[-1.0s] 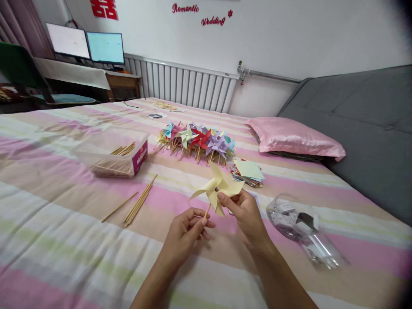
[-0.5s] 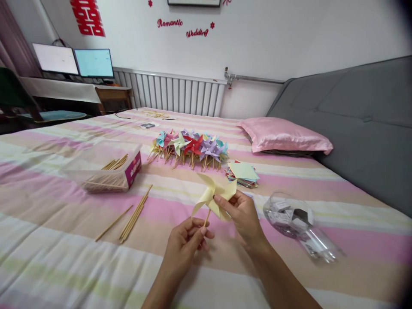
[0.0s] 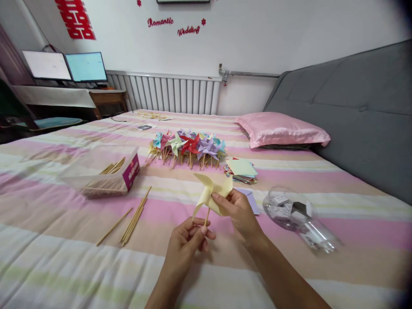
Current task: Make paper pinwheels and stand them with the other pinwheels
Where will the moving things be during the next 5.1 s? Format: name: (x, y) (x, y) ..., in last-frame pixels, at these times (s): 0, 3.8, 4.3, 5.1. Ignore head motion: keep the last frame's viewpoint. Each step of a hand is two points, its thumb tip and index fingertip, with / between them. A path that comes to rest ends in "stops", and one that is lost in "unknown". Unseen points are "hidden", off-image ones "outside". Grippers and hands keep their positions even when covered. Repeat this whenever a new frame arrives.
yellow paper pinwheel on a stick: (212, 195) (218, 195) (217, 198) (207, 176)
right hand: (213, 193)/(210, 189) (217, 229)/(210, 231) (216, 231)/(208, 233) (206, 214)/(202, 215)

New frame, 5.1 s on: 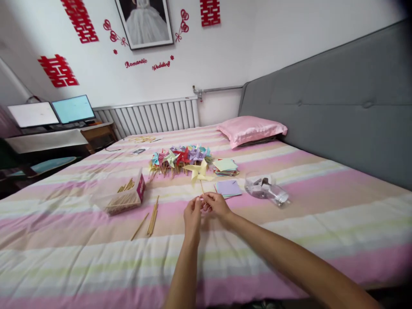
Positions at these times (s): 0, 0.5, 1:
yellow paper pinwheel on a stick: (198, 173) (193, 185) (192, 188)
right hand: (202, 196)/(200, 199) (199, 204)/(196, 210) (209, 195)/(209, 187)

